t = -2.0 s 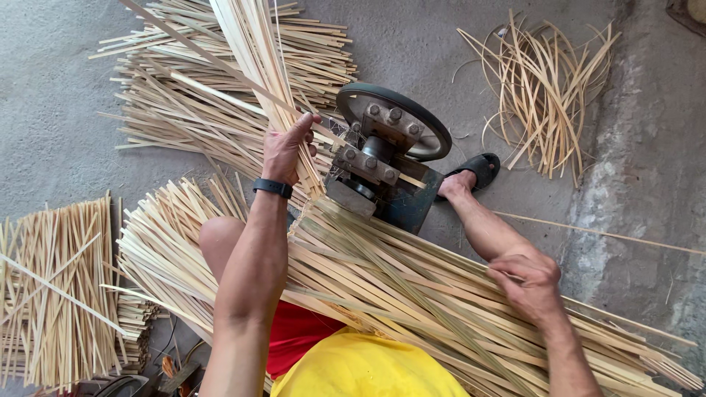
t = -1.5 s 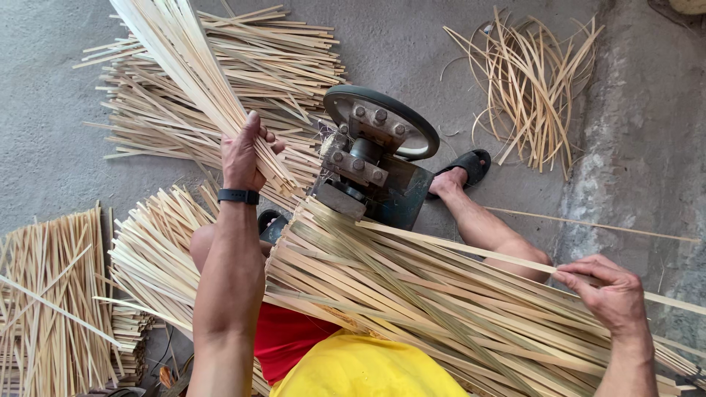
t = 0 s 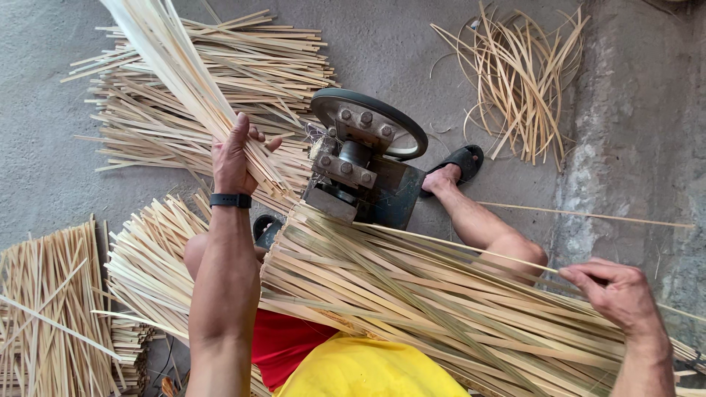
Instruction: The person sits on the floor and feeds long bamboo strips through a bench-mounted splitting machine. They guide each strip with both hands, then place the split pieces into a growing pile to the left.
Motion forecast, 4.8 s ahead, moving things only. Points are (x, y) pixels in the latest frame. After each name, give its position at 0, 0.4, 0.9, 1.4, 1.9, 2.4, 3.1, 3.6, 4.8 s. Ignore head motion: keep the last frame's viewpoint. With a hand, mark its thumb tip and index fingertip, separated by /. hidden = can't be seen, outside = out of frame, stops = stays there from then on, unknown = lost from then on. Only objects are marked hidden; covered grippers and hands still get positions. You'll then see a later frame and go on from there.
bunch of pale split bamboo strips: (193, 79) (213, 87) (237, 85) (229, 84) (210, 88) (223, 83) (184, 89) (191, 103) (142, 309)
long bamboo strip: (541, 267) (541, 252) (317, 152) (154, 86) hidden hidden hidden hidden hidden
long bamboo strip: hidden hidden hidden (546, 255) (515, 249) (237, 118) hidden hidden hidden
left hand: (243, 114)/(243, 116) (268, 132)/(255, 120) (288, 131)/(277, 119) (276, 124)/(274, 123) (272, 136)/(264, 134) (279, 131)/(274, 128) (236, 119)/(238, 122) (234, 131)/(233, 134) (199, 300)/(167, 314)
right hand: (567, 275)/(566, 269) (567, 262)/(566, 262) (530, 273)/(557, 244) (519, 253)/(515, 237) (429, 212)/(432, 199) (434, 256)/(434, 250) (477, 258)/(479, 250) (475, 261)/(472, 254) (448, 253)/(449, 250)

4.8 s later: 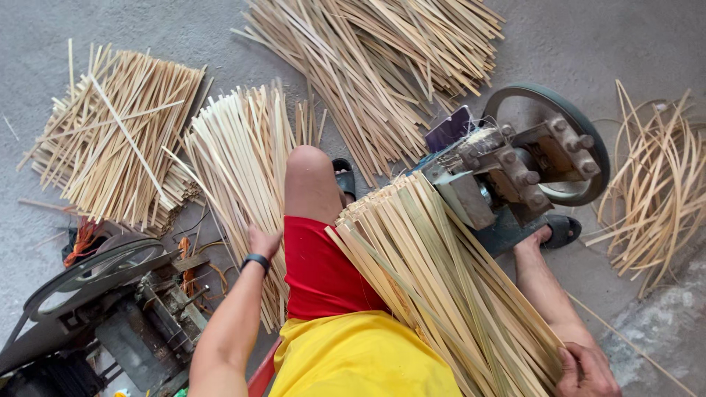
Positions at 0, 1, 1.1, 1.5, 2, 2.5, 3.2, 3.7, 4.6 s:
long bamboo strip: hidden (632, 385) (645, 372) outside (610, 352) (452, 93) (435, 83) (442, 102) hidden
long bamboo strip: hidden hidden hidden hidden hidden hidden (609, 359) (610, 346) (454, 72)
left hand: (292, 218)/(256, 211) (449, 197)/(459, 195) (506, 306)/(522, 291) (507, 316)/(506, 318) (483, 239)/(488, 236) (459, 102)/(468, 97) (454, 94)/(450, 98) (469, 119)/(462, 111) (446, 53)/(459, 56)
right hand: (564, 339)/(566, 337) outside outside outside (604, 360)/(620, 348) (526, 328)/(531, 320) (610, 368)/(623, 365) (594, 338)/(610, 330) (536, 333)/(540, 326)

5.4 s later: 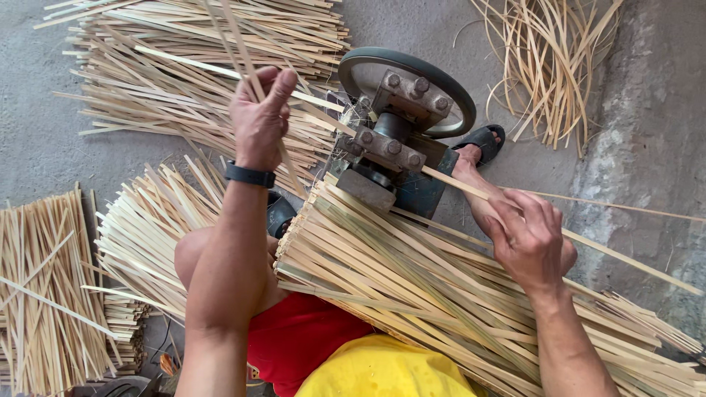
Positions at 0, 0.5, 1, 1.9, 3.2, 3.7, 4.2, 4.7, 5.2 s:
small bunch of split bamboo strips: (252, 77) (276, 81) (227, 84) (259, 68) (247, 71) (215, 83) (225, 60) (178, 49) (215, 82)
long bamboo strip: (502, 203) (293, 87) hidden hidden hidden hidden hidden hidden hidden
long bamboo strip: hidden (544, 257) (563, 233) (237, 64) hidden hidden hidden hidden hidden
long bamboo strip: hidden hidden hidden (562, 257) (252, 62) hidden hidden hidden hidden
long bamboo strip: hidden hidden hidden hidden hidden hidden hidden (608, 283) (530, 216)
left hand: (283, 72)/(279, 74) (285, 70)/(297, 78) (217, 62)/(242, 68) (267, 67)/(283, 75) (267, 63)/(280, 70) (258, 66)/(258, 80) (272, 55)/(270, 57) (204, 34)/(205, 47) (253, 68)/(253, 76)
right hand: (493, 221)/(497, 203) (528, 260)/(527, 249) (543, 233)/(545, 221) (598, 270)/(606, 269) (511, 262)/(512, 256) (571, 281)/(581, 279) (568, 299)/(575, 298) (659, 311)/(671, 317) (541, 230)/(545, 214)

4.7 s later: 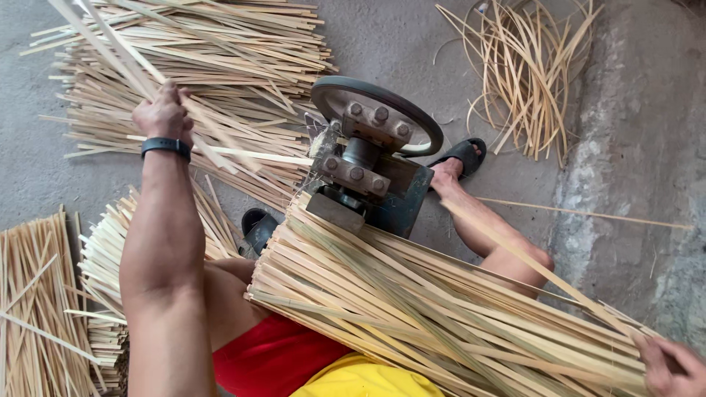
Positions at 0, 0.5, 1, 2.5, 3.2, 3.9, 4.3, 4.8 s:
small bunch of split bamboo strips: (143, 83) (175, 114) (245, 105) (227, 100) (168, 110) (202, 103) (232, 103) (166, 101)
long bamboo strip: (574, 293) (488, 232) (260, 119) hidden hidden hidden hidden hidden
long bamboo strip: hidden hidden hidden (528, 283) (557, 257) (463, 209) (276, 119) hidden
left hand: (169, 67)/(171, 79) (211, 101)/(214, 107) (266, 106)/(277, 113) (238, 85)/(251, 93) (171, 83)/(187, 94) (238, 99)/(234, 94) (254, 94)/(258, 96) (182, 82)/(192, 92)
right hand: (621, 320)/(633, 326) (498, 245)/(502, 230) (490, 269)/(490, 261) (499, 279)/(501, 270) (603, 285)/(615, 284) (484, 259)/(491, 241) (460, 275)/(460, 267) (457, 272)/(458, 266)

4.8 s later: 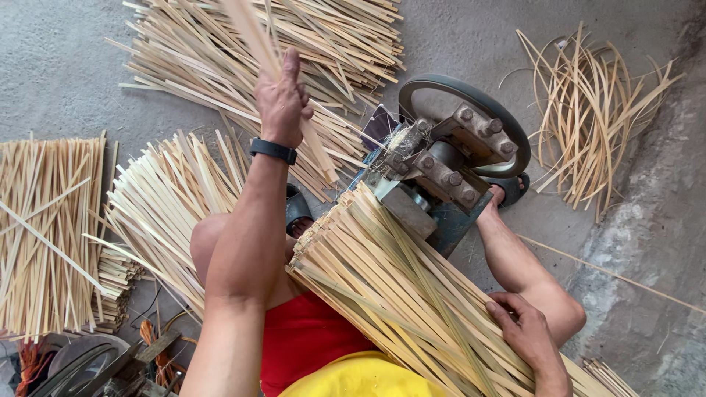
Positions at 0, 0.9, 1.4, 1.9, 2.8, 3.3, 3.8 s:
small bunch of split bamboo strips: (270, 66) (264, 55) (182, 90) (177, 93) (125, 233) (158, 221) hidden
long bamboo strip: hidden hidden hidden hidden (517, 297) (596, 315) (471, 217)
left hand: (293, 52)/(295, 64) (306, 77)/(298, 80) (241, 111)/(245, 95) (247, 105)/(250, 100) (178, 268)/(180, 267) (174, 219)/(138, 213) (361, 97)/(357, 87)
right hand: (490, 304)/(490, 298) (494, 304)/(494, 299) (493, 302)/(493, 295) (495, 302)/(495, 296) (529, 310)/(533, 301) (627, 335)/(629, 335) (514, 295)/(523, 281)

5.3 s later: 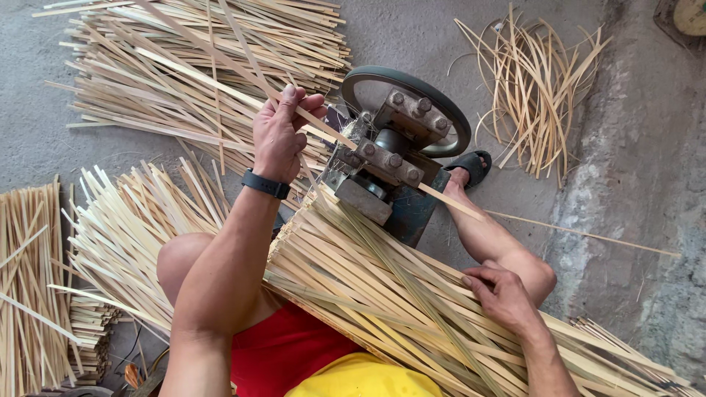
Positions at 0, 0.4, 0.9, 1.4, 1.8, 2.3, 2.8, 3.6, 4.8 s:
thin bunch of split bamboo strips: hidden (224, 89) (263, 107) (262, 95) (203, 89) (257, 97) (252, 89) stops
long bamboo strip: (309, 117) (187, 74) hidden hidden hidden hidden hidden hidden hidden
long bamboo strip: hidden (567, 271) (472, 216) (281, 97) hidden hidden hidden hidden hidden
long bamboo strip: hidden hidden hidden hidden (550, 262) (415, 189) (226, 60) hidden hidden
long bamboo strip: hidden hidden hidden hidden hidden hidden (552, 273) (427, 187) hidden
long bamboo strip: hidden hidden hidden hidden hidden hidden hidden (469, 302) (418, 185)
left hand: (288, 87)/(301, 94) (235, 73)/(257, 77) (295, 95)/(298, 98) (281, 90)/(295, 98) (209, 80)/(237, 83) (289, 94)/(300, 104) (269, 86)/(284, 93) (286, 89)/(293, 101) (276, 82)/(285, 98)
right hand: (466, 280)/(462, 272) (571, 275)/(574, 272) (472, 255)/(479, 244) (447, 325)/(450, 310) (556, 260)/(555, 259) (449, 299)/(455, 282) (560, 276)/(560, 276) (444, 294)/(452, 274) (458, 266)/(458, 254)

